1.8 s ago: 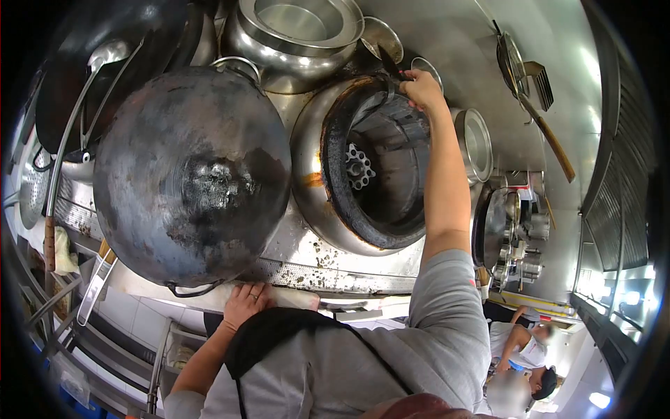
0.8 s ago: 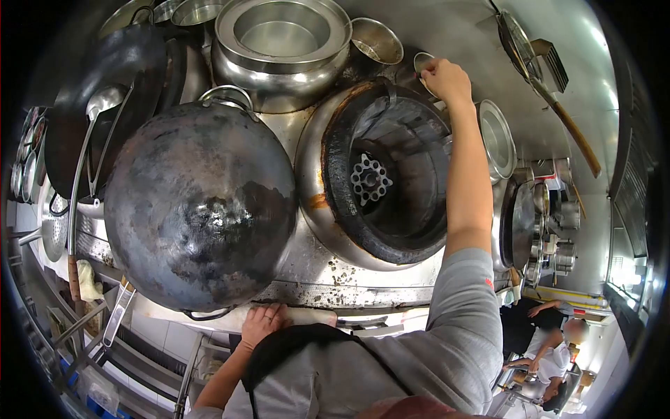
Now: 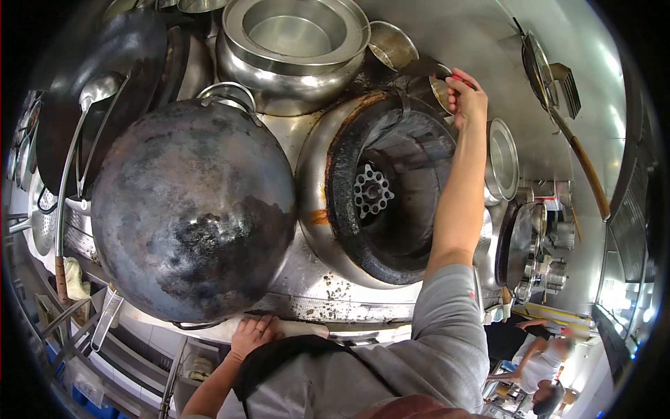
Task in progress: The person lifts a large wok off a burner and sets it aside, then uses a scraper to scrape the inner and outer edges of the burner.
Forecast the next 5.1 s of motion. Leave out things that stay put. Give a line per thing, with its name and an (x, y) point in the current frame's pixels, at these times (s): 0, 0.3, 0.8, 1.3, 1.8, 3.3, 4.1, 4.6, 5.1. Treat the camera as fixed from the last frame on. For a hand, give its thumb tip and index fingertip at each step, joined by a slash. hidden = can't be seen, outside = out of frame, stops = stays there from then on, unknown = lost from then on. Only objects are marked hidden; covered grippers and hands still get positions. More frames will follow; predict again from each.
scraper with black and red handle: (442, 76) (430, 91) (421, 85) (427, 90) (417, 86) (436, 67) (383, 63) (376, 60) (371, 69)
right hand: (448, 76)/(450, 70) (435, 80)/(438, 86) (430, 75)/(434, 79) (437, 79)/(437, 81) (422, 77)/(424, 78) (434, 57)/(436, 62) (385, 47)/(393, 53) (373, 43)/(386, 52) (365, 56)/(374, 60)

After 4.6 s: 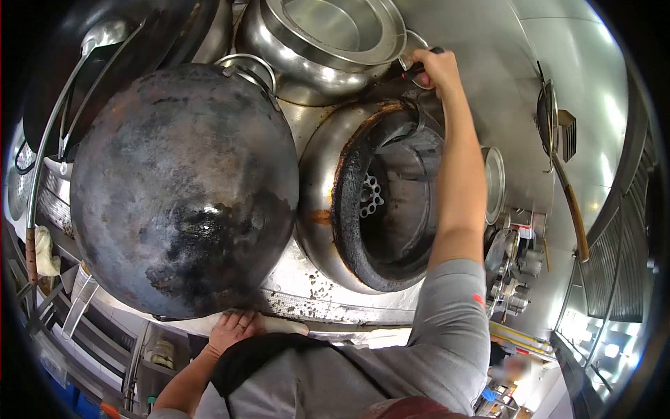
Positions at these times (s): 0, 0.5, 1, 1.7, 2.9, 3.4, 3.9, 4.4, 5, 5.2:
scraper with black and red handle: (409, 72) (402, 79) (398, 82) (386, 87) (388, 79) (380, 81) (379, 84) (434, 92) (445, 106) (450, 94)
right hand: (411, 55)/(422, 67) (400, 65)/(407, 72) (401, 70)/(409, 77) (388, 72)/(391, 73) (390, 70)/(395, 74) (389, 71)/(394, 72) (391, 75)/(396, 73) (442, 83)/(445, 88) (461, 99)/(464, 103) (456, 82)/(459, 89)

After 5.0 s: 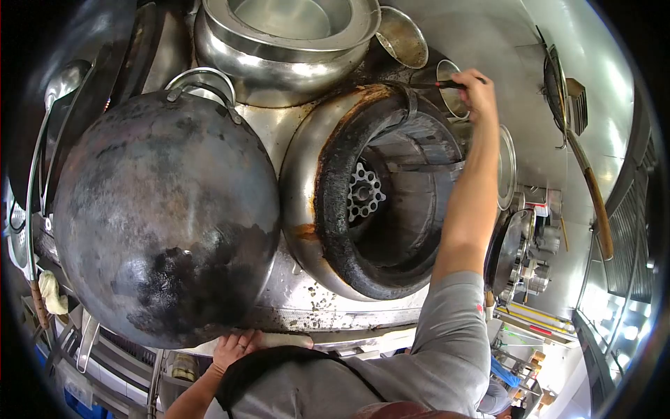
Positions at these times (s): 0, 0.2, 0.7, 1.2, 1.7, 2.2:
scraper with black and red handle: (438, 85) (442, 71) (402, 69) (408, 53) (382, 53) (379, 65)
right hand: (455, 75)/(459, 79) (446, 57)/(452, 63) (410, 55)/(415, 59) (414, 32)/(415, 35) (384, 39)/(389, 42) (376, 66)/(384, 64)

